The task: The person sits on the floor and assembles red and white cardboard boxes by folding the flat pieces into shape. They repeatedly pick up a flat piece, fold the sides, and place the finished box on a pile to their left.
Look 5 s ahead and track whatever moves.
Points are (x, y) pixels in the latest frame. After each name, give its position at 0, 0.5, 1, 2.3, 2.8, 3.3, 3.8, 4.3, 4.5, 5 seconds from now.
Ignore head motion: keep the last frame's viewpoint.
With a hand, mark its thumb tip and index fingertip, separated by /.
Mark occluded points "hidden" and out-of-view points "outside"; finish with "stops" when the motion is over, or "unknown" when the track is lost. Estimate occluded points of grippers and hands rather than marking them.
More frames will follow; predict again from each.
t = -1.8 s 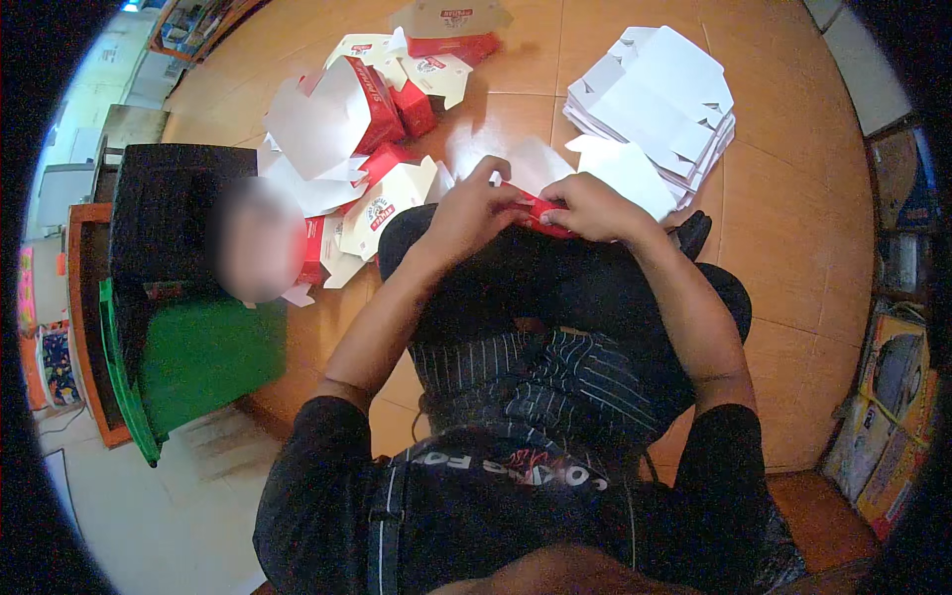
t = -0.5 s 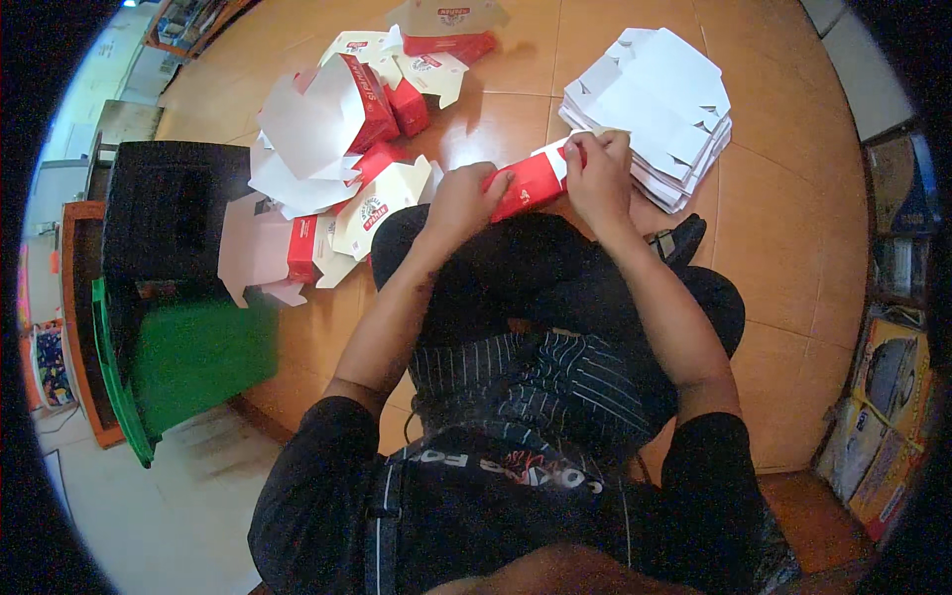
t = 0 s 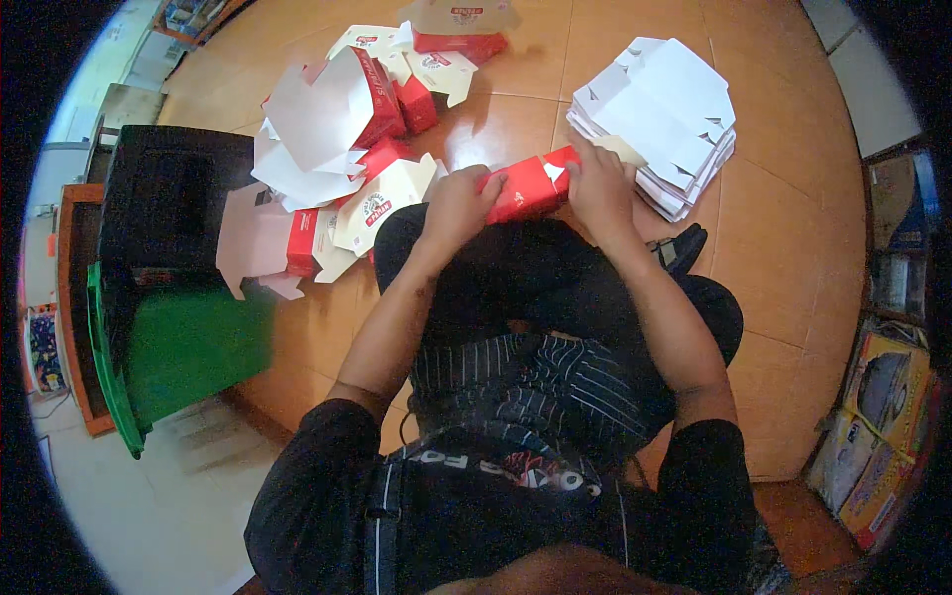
red and white cardboard box: (528, 183) (533, 184) (527, 176) (534, 162) (371, 4) stops
red and white cardboard box: (657, 110) (657, 110) (657, 110) (657, 110) (657, 110) (647, 97) (582, 31) (494, 182) (511, 183) (522, 182)
left hand: (502, 175)/(487, 187) (522, 186)/(509, 193) (509, 182)/(500, 193) (455, 135)/(457, 136) (464, 91)/(477, 94) (563, 147)/(565, 145) (511, 107)/(484, 75) (522, 187)/(516, 192) (532, 190)/(528, 194) (522, 164)/(527, 149)
right hand: (577, 166)/(576, 146) (552, 164)/(558, 153) (547, 177)/(560, 164) (610, 142)/(587, 135) (618, 126)/(628, 115) (583, 109)/(593, 92) (621, 60)/(606, 60) (558, 163)/(557, 160) (563, 163)/(564, 161) (560, 184)/(567, 175)

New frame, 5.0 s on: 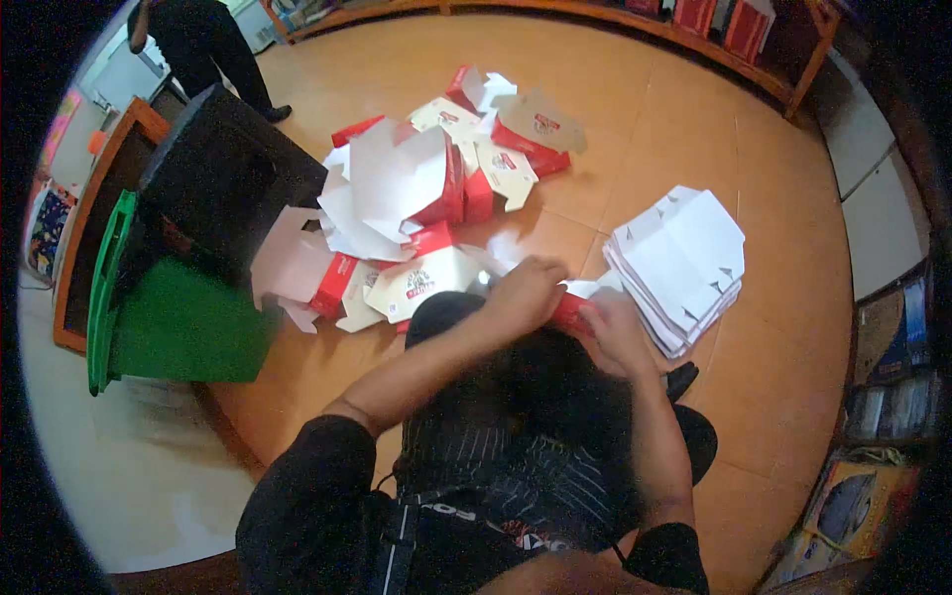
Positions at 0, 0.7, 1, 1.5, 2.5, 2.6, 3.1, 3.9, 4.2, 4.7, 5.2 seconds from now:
red and white cardboard box: (562, 302) (550, 289) (550, 303) (560, 303) (575, 262) (579, 271) (579, 307) (572, 297) (575, 294) (579, 298) (559, 311)
left hand: (562, 285)/(569, 273) (550, 300)/(555, 286) (565, 300)/(564, 291) (576, 306)/(579, 297) (504, 238)/(511, 214) (521, 251)/(532, 224) (547, 298)/(546, 303) (573, 330)/(566, 314) (561, 302)/(545, 306) (551, 292)/(532, 303) (550, 303)/(529, 314)
right hand: (585, 308)/(592, 301) (579, 316)/(583, 322) (586, 316)/(587, 315) (593, 315)/(595, 309) (616, 306)/(616, 291) (609, 311)/(608, 295) (589, 325)/(593, 321) (592, 309)/(589, 312) (611, 289)/(612, 283) (613, 288)/(613, 288) (579, 302)/(581, 298)

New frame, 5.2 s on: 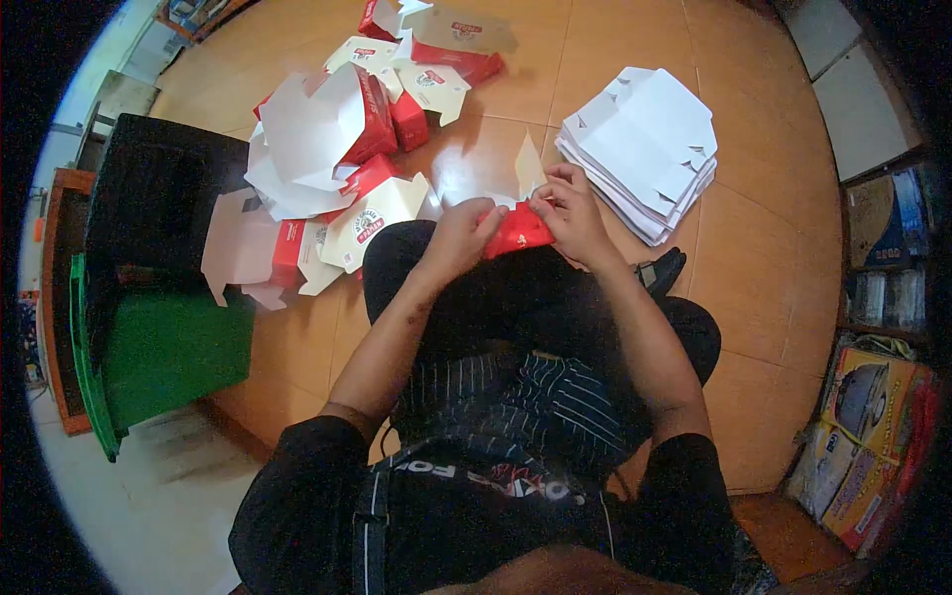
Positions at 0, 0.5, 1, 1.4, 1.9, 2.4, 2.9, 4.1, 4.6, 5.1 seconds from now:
red and white cardboard box: (518, 216) (512, 224) (520, 176) (515, 228) (290, 135) (267, 172) stops
red and white cardboard box: (643, 141) (643, 141) (643, 141) (643, 141) (643, 141) (643, 141) (647, 114) (539, 229) (522, 247) (537, 213)
left hand: (505, 209)/(486, 226) (510, 221)/(503, 225) (512, 226)/(506, 192) (472, 184)/(479, 170) (238, 150)/(268, 145) (386, 268)/(377, 255) (387, 269)/(381, 254) (497, 197)/(503, 205) (509, 211)/(512, 218) (451, 191)/(454, 173)
right hand: (538, 201)/(540, 198) (531, 214)/(535, 206) (572, 191)/(573, 181) (587, 181)/(569, 164) (611, 167)/(583, 158) (603, 183)/(611, 159) (566, 134)/(574, 116) (541, 189)/(538, 182) (515, 225)/(518, 213) (536, 200)/(543, 211)

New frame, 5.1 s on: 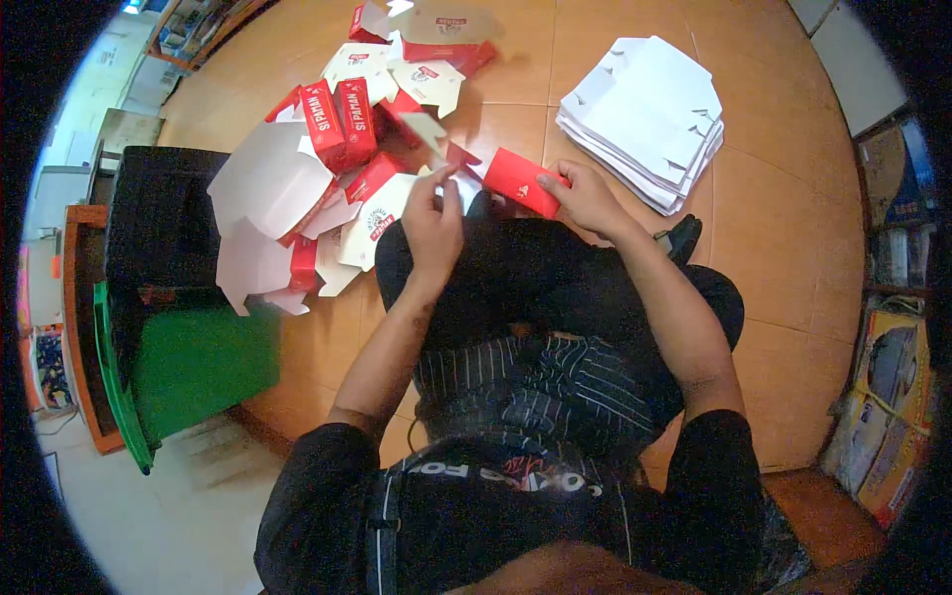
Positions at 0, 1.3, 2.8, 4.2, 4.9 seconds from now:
red and white cardboard box: (498, 171) (496, 160) (520, 200) (504, 188) (505, 165)
left hand: (452, 177)/(454, 159) (440, 151)/(448, 165) (509, 228)/(504, 215) (495, 202)/(482, 209) (530, 219)/(522, 193)
right hand: (541, 178)/(551, 189) (563, 154)/(583, 119) (529, 226)/(535, 219) (533, 179)/(540, 167) (537, 176)/(544, 164)

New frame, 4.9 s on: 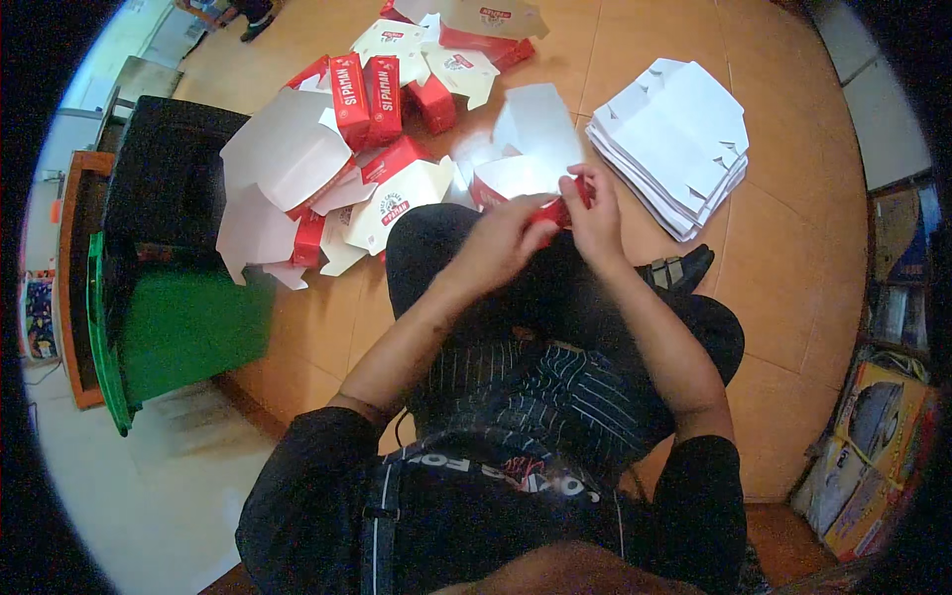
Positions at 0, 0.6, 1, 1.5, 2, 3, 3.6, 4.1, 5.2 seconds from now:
red and white cardboard box: (531, 171) (525, 204) (492, 182) (290, 147) (303, 146) stops
red and white cardboard box: (672, 134) (672, 134) (672, 134) (672, 134) (675, 121) (500, 191) (509, 204) (517, 157) (549, 180)
left hand: (549, 229)/(543, 201) (467, 169)/(471, 151) (411, 150)/(424, 157) (294, 177)/(269, 173) (402, 231)/(407, 221) (509, 200)/(510, 201) (537, 206)/(545, 217) (494, 183)/(493, 155) (527, 193)/(521, 186)
right hand: (559, 186)/(567, 175) (598, 172)/(584, 152) (609, 165)/(582, 160) (639, 157)/(648, 144) (594, 126)/(601, 107) (581, 174)/(575, 169) (558, 209)/(563, 201) (567, 188)/(570, 190) (558, 205)/(562, 199)

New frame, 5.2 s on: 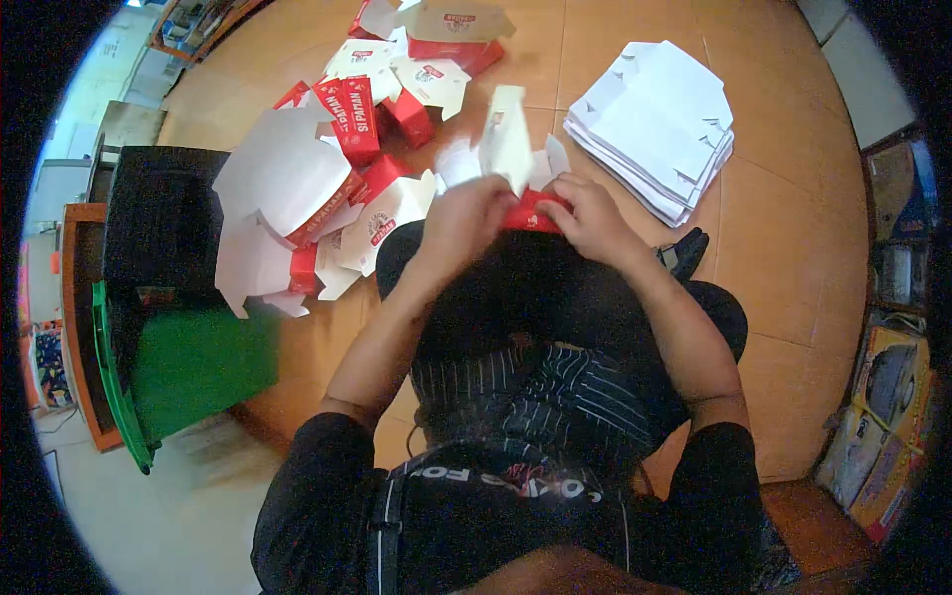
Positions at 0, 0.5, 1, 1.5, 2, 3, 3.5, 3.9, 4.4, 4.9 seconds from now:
red and white cardboard box: (521, 186) (514, 191) (517, 192) (515, 197) (513, 196) (491, 165) (534, 201) (523, 217) (523, 207) (503, 189)
left hand: (508, 198)/(501, 192) (505, 197)/(500, 190) (509, 198)/(507, 189) (507, 205)/(506, 196) (521, 210)/(519, 199) (402, 178)/(421, 166) (491, 221)/(490, 216) (486, 218)/(472, 214) (501, 233)/(492, 221) (487, 214)/(472, 224)
right hand: (541, 206)/(545, 200) (540, 208)/(547, 203) (539, 210)/(545, 204) (539, 212)/(544, 205) (538, 213)/(545, 208) (576, 175)/(573, 150) (541, 252)/(536, 229) (530, 234)/(537, 242) (533, 234)/(536, 228) (584, 177)/(588, 173)

